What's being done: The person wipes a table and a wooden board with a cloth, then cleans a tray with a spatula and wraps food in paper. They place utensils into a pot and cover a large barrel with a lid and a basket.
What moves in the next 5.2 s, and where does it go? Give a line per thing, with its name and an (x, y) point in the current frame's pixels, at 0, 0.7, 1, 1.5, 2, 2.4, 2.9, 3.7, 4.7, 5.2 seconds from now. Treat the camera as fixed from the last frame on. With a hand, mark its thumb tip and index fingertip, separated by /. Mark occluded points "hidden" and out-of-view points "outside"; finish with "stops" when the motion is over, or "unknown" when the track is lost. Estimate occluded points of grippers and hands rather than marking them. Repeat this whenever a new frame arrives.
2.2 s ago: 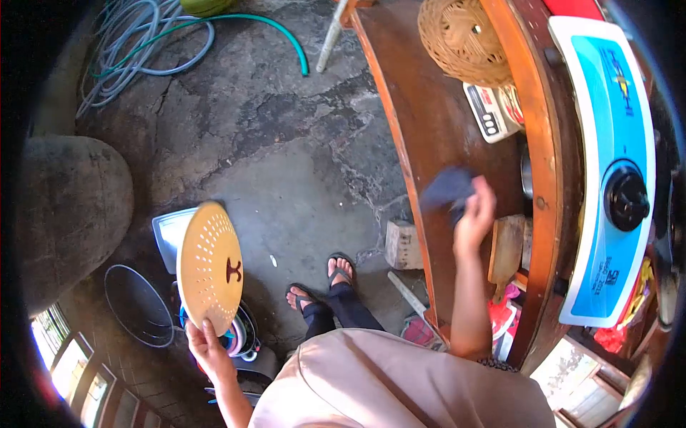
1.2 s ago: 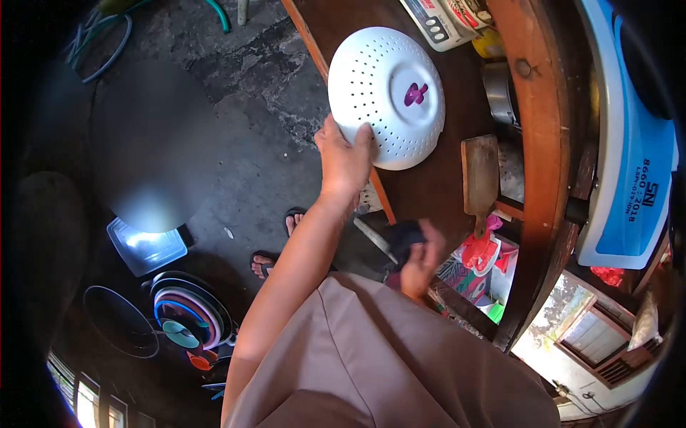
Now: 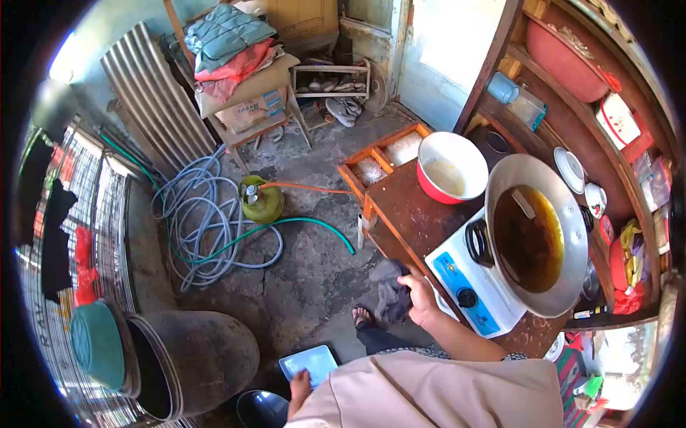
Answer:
dark cloth: (390, 291) (281, 172) (350, 180) (436, 223) (464, 203) (470, 159) (427, 159) (423, 134) (380, 184) (415, 181)
red and white bowl: (451, 168) (451, 168) (451, 168) (453, 168) (436, 147) (368, 92) (352, 94) (323, 96) (321, 88) (333, 89)
left hand: (307, 372)/(305, 371) (235, 236)/(237, 239) (296, 113)/(300, 118) (424, 152)/(418, 149) (404, 134)/(410, 132) (336, 97)/(338, 92) (317, 100)/(321, 93) (292, 104)/(294, 99) (290, 96)/(293, 91) (301, 95)/(306, 88)
right hand: (402, 281)/(396, 265) (309, 183)/(307, 174) (376, 182)/(378, 174) (415, 216)/(436, 223) (454, 199)/(473, 209) (465, 166)/(477, 165) (409, 169)/(413, 158) (438, 127)/(443, 125) (365, 188)/(368, 187) (412, 198)/(431, 198)

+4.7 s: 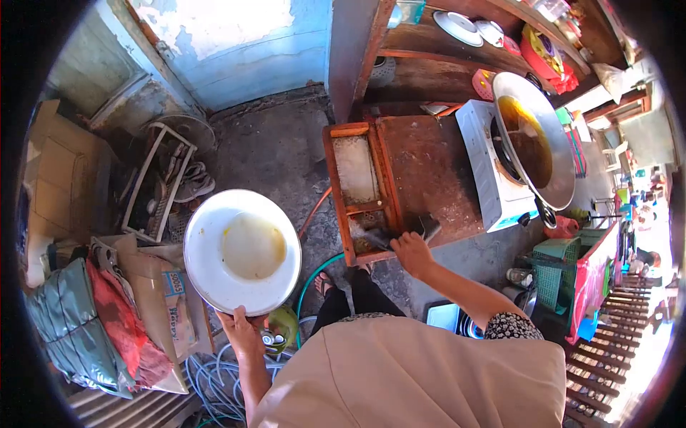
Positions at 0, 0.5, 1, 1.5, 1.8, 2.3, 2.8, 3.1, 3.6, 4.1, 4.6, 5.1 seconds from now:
dark cloth: (402, 232) (418, 193) (422, 127) (446, 145) (458, 188) (433, 230) (436, 199) (446, 186) (418, 123) (403, 159) (447, 154) (436, 221)
red and white bowl: (242, 253) (263, 229) (318, 192) (363, 178) (363, 197) (342, 216) (350, 209) (360, 196) (372, 182) (383, 190) (382, 195) (409, 189)
left hand: (240, 308)/(221, 293) (246, 290)/(222, 272) (282, 268)/(255, 251) (307, 248)/(283, 227) (299, 263)/(278, 239) (283, 276)/(263, 250) (289, 274)/(269, 251) (298, 269)/(276, 246) (313, 267)/(290, 247) (317, 271)/(293, 247) (315, 273)/(292, 251) (328, 249)/(312, 225)
right hand: (400, 251)/(399, 247) (438, 211)/(450, 194) (436, 134)/(443, 116) (445, 157)/(458, 147) (455, 202)/(468, 192) (422, 250)/(418, 232) (410, 217)/(410, 201) (446, 190)/(452, 176) (392, 135)/(389, 124) (389, 169)/(385, 149) (454, 167)/(464, 155) (410, 240)/(413, 218)

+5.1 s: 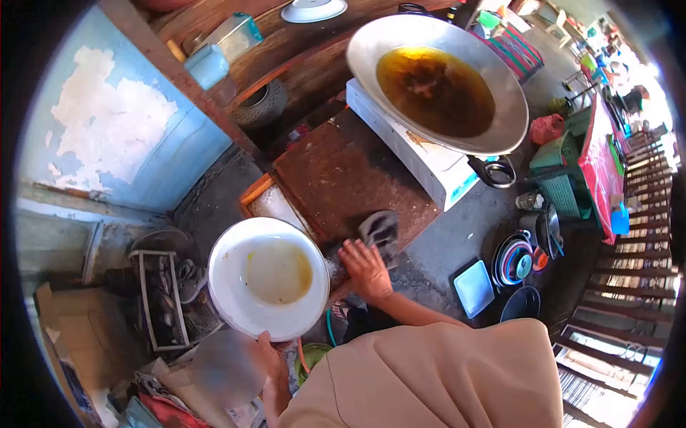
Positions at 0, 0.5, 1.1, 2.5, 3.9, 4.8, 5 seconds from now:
dark cloth: (375, 235) (406, 217) hidden (545, 260) (582, 136) (608, 149) (608, 149)
red and white bowl: (268, 279) (342, 212) (371, 189) (483, 184) hidden hidden hidden
left hand: (266, 332)/(247, 316) (306, 251)/(290, 230) (329, 232)/(322, 221) (550, 214)/(546, 219) (601, 116)/(601, 118) (550, 69)/(546, 70) (567, 72)/(565, 71)
right hand: (357, 268)/(348, 247) (414, 238)/(419, 221) (452, 209)/(459, 200) (578, 263)/(575, 265) (608, 123)/(607, 122) (624, 132)/(626, 134) (618, 120)/(617, 123)

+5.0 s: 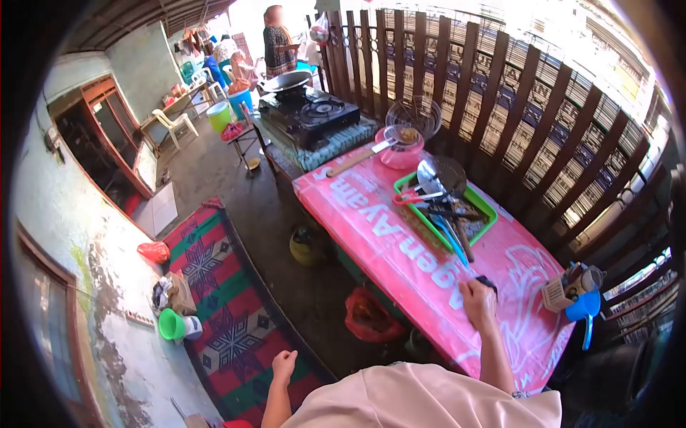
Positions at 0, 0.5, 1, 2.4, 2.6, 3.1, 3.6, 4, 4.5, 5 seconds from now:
wire spider strainer with wooden handle: (392, 138) (392, 138) (392, 137) (392, 132) (389, 131) (382, 131) (375, 117) (389, 133) (392, 140) (391, 141)
small mesh sieve: (402, 138) (402, 138) (402, 138) (464, 195) (479, 183) (482, 193) (402, 131) stops
left hand: (296, 354)/(295, 360) (317, 264)/(316, 258) (339, 169)/(339, 174) (352, 172)/(349, 178) (351, 173)/(349, 178) (348, 173)/(346, 178) (340, 158)/(338, 163) (351, 168)/(349, 173) (351, 171)/(349, 176) (382, 190)/(382, 183)
right hand: (463, 284)/(468, 291) (417, 249)/(420, 250) (384, 170)/(387, 174) (467, 227)/(475, 221) (476, 218)/(485, 212) (479, 221)/(487, 218) (402, 152)/(396, 155) (396, 155)/(392, 160) (439, 232)/(443, 227) (429, 250)/(430, 250)

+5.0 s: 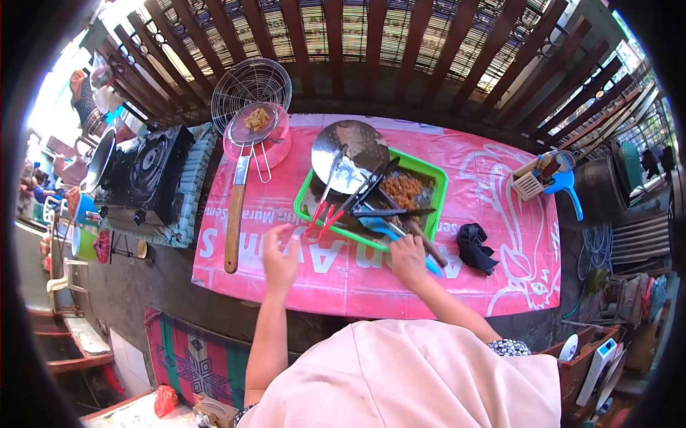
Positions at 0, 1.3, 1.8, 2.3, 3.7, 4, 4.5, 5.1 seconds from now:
green plastic tray: (372, 200) (390, 241) stops
red-handled tongs: (337, 195) (310, 236) (288, 267) (285, 280) (267, 295) (268, 298) (257, 307) (309, 239)
black and steel tongs: (377, 200) (366, 270) (346, 287) (341, 293) (325, 295) (324, 295) (313, 295) (359, 238)
perforated metal skimmer with dark handle: (358, 167) (358, 167) (358, 167) (377, 188) (368, 191) stops
metal spatula: hidden hidden (394, 251) (394, 251) (394, 251) (395, 248) (385, 258) (401, 212)
left hand: (295, 239)/(286, 229) (372, 295)/(357, 282) (353, 314)/(338, 303) (347, 321)/(333, 313) (328, 324)/(318, 317) (330, 323)/(318, 316) (322, 321)/(314, 317) (370, 264)/(358, 260)
right hand: (396, 252)/(396, 251) (422, 283)/(422, 271) (443, 277)/(446, 275) (461, 277)/(470, 268) (422, 287)/(426, 284) (425, 271)/(424, 262) (441, 275)/(433, 264) (425, 241)/(425, 228)

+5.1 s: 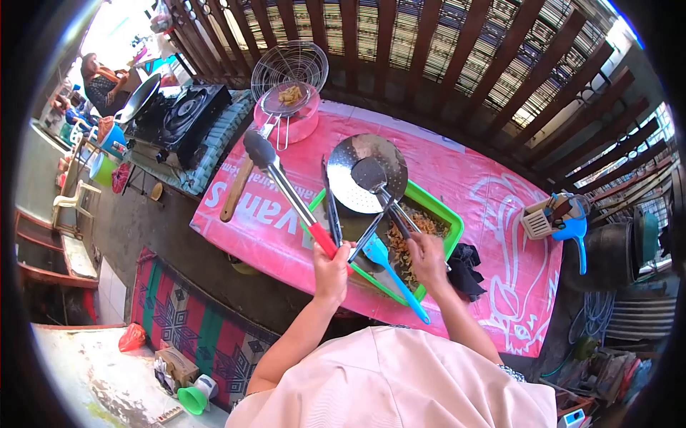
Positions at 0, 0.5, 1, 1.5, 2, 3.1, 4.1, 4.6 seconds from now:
red-handled tongs: (292, 196) (356, 175) (381, 195) (369, 195) (369, 195) (381, 208) (511, 386) (553, 426)
black and steel tongs: (349, 223) (409, 189) (450, 181) (359, 215) (349, 230) (358, 200) (470, 313) (532, 398)
perforated metal skimmer with dark handle: (373, 183) (373, 183) (373, 183) (373, 183) (373, 183) (375, 184) (491, 302) (549, 396)
metal spatula: (390, 201) (395, 203) (395, 203) (395, 203) (395, 203) (393, 207) (503, 353) (555, 414)
left hand: (348, 244)/(338, 237) (388, 223)/(374, 221) (404, 219)/(384, 215) (369, 206)/(380, 204) (352, 214)/(363, 223) (383, 227)/(368, 218) (468, 348)/(469, 347) (526, 415)/(521, 412)
right hand: (411, 242)/(415, 229) (400, 205)/(411, 191) (439, 206)/(451, 192) (408, 245)/(405, 244) (387, 264)/(387, 259) (410, 259)/(422, 243) (448, 391)/(464, 387) outside

